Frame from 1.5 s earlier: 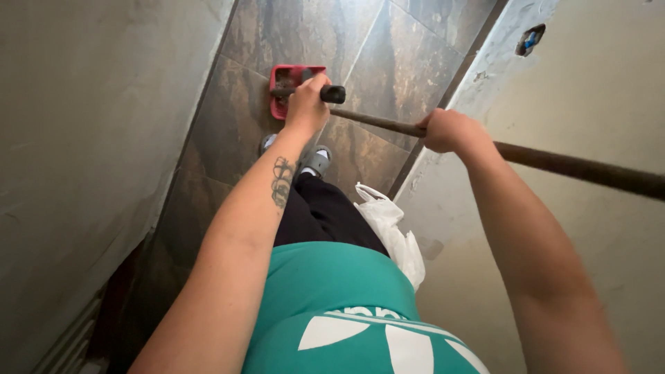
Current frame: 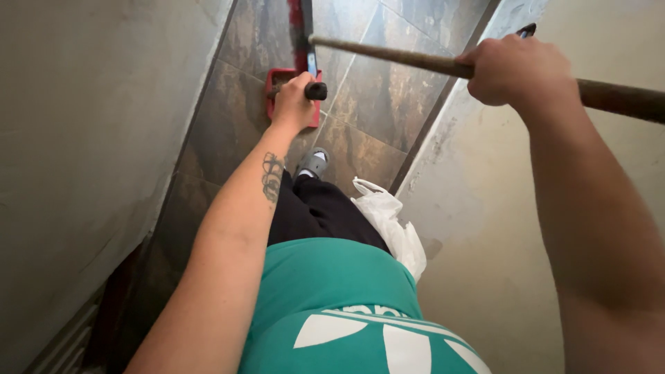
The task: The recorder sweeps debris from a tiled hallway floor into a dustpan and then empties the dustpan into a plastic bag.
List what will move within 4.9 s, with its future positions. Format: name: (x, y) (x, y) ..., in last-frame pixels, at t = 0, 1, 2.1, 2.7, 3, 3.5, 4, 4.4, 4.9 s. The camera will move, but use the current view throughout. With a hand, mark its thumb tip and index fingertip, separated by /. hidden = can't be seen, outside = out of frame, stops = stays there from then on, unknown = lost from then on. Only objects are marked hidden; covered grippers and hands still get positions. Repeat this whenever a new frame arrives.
red dustpan with long black handle: (283, 91) (284, 87) (300, 100) (286, 54) (292, 53) (285, 56) (289, 57) (295, 49) (316, 55)
red-bristled broom with wooden handle: (436, 64) (454, 36) (465, 33) (452, 33) (445, 30) (403, 5) (398, 22) (428, 27) (431, 64)
left hand: (310, 90)/(314, 84) (308, 94)/(313, 87) (286, 78)/(290, 65) (261, 38)/(261, 29) (267, 20)/(272, 9) (264, 16)/(265, 1) (266, 11)/(265, 1) (280, 3)/outside outside
right hand: (494, 81)/(459, 64) (480, 67)/(467, 46) (512, 63)/(494, 41) (489, 59)/(469, 39) (477, 55)/(462, 42) (420, 15)/(419, 20) (423, 33)/(404, 24) (453, 41)/(433, 32) (449, 77)/(438, 70)

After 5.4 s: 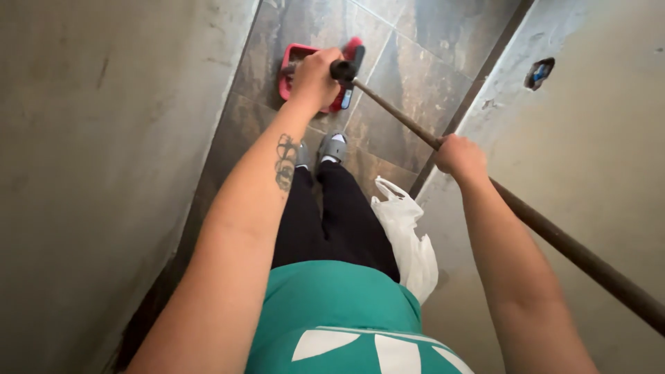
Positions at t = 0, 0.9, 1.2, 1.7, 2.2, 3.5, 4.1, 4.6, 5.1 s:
red-bristled broom with wooden handle: (430, 139) (434, 109) (439, 96) (529, 79) (510, 25) (484, 92) (452, 89) stops
left hand: (335, 69)/(341, 64) (329, 123)/(321, 113) (385, 106)/(388, 86) (445, 81)/(447, 75) (503, 53)/(512, 25) (471, 94)/(483, 84) (355, 120)/(356, 115) (339, 103)/(352, 115) (310, 73)/(312, 73)
right hand: (445, 153)/(436, 140) (455, 120)/(458, 116) (465, 100)/(462, 99) (472, 99)/(471, 99) (409, 108)/(415, 95) (405, 90)/(413, 81) (408, 83)/(416, 78) (409, 79)/(419, 72) (418, 81)/(426, 77)

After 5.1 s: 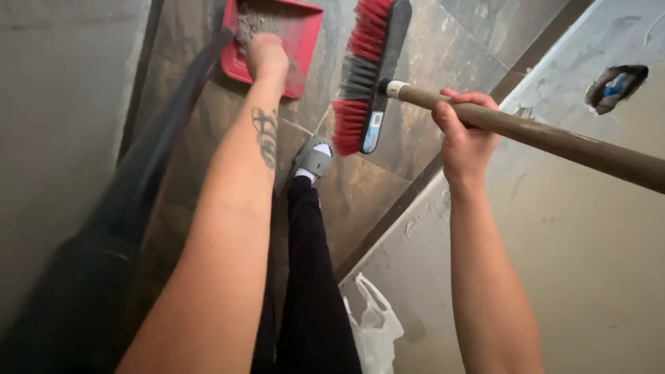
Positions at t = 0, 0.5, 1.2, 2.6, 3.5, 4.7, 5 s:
red-bristled broom with wooden handle: (499, 123) (507, 108) (495, 99) (497, 183) (486, 175) (485, 157) (488, 164)
left hand: (276, 40)/(281, 40) (285, 84)/(280, 90) (296, 97)/(292, 88) (427, 159)/(438, 142) (341, 99)/(364, 114) (289, 77)/(279, 41) (365, 103)/(382, 63)
right hand: (441, 104)/(457, 97) (460, 90)/(477, 86) (445, 83)/(462, 78) (432, 153)/(437, 149) (420, 146)/(429, 143) (418, 126)/(427, 122) (412, 130)/(422, 126)

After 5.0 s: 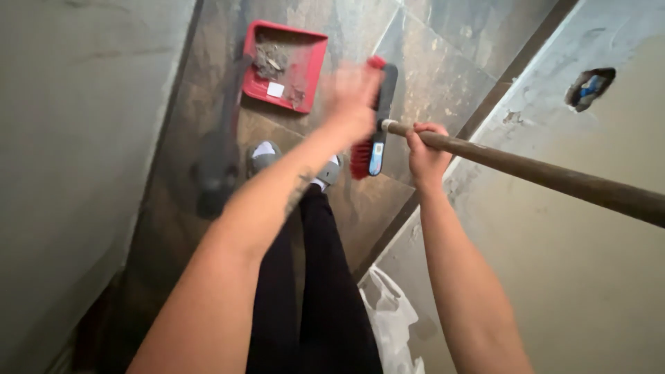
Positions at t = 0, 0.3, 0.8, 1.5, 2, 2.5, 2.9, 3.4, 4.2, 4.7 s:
red-bristled broom with wooden handle: (478, 154) (557, 214) outside outside outside (635, 321) stops
white plastic bag: (391, 324) (391, 324) (391, 324) (391, 324) (391, 324) (391, 324) (384, 338) (387, 329) (602, 300) (467, 144)
left hand: (365, 108)/(379, 72) (528, 209)/(556, 180) (484, 200)/(494, 187) (475, 238)/(485, 206) (482, 254)/(486, 232) (419, 326)/(407, 294) (389, 315)/(400, 294) (401, 317)/(411, 285) (536, 189)/(497, 176) (394, 165)/(408, 119)
right hand: (410, 132)/(418, 128) (409, 143)/(424, 137) (584, 243)/(608, 221) (563, 220)/(560, 219) (563, 219)/(558, 213) (428, 281)/(429, 269) (410, 320)/(406, 305) (395, 309)/(397, 285) (629, 280)/(644, 264) (474, 214)/(484, 187)

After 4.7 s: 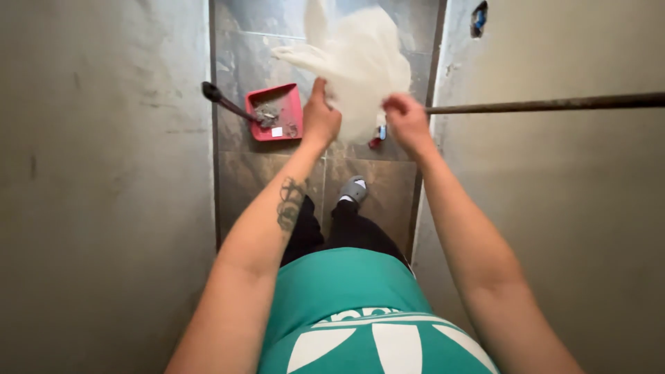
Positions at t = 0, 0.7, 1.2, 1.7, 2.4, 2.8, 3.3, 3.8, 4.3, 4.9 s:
red dustpan with long black handle: (275, 113) (275, 113) (275, 113) (275, 113) (275, 113) (275, 113) (283, 132) (279, 140) (330, 69) (362, 45)
white plastic bag: (356, 73) (352, 111) (346, 102) (369, 103) (353, 45) (261, 18) (253, 49) (249, 75) (263, 62) (286, 65)
left hand: (330, 107)/(325, 79) (317, 100)/(309, 92) (332, 103)/(336, 93) (332, 100)/(341, 32) (307, 2)/(312, 6) outside (215, 55)/(209, 51) (209, 56)/(207, 46) (221, 40)/(221, 26) (336, 88)/(325, 96)
right hand: (388, 111)/(387, 94) (405, 138)/(417, 123) (378, 123)/(397, 96) (386, 73)/(373, 66) (374, 29)/(374, 5) (312, 64)/(312, 65) (261, 106)/(247, 124) (265, 120)/(257, 119) (323, 136)/(325, 139) (354, 103)/(350, 114)

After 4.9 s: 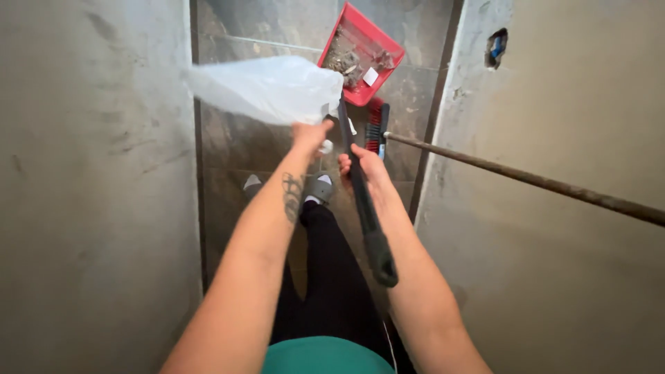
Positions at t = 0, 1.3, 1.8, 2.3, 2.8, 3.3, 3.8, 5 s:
red dustpan with long black handle: (361, 56) (341, 28) (348, 31) (336, 41) (335, 46) (312, 55) (280, 71) (254, 76)
white plastic bag: (275, 89) (283, 127) (285, 94) (289, 95) (297, 100) (258, 91) (238, 104) (244, 121)
left hand: (331, 121)/(319, 126) (338, 129)/(341, 135) (277, 92)/(277, 91) (301, 100)/(298, 99) (282, 87)/(282, 91) (242, 82)/(251, 84) (218, 89)/(228, 90) (219, 91)/(225, 85)
right hand: (351, 142)/(346, 156) (348, 122)/(345, 130) (359, 135)/(361, 138) (362, 130)/(358, 144) (379, 144)/(375, 155) (370, 156)/(363, 160) (357, 151)/(354, 151) (331, 150)/(335, 131)

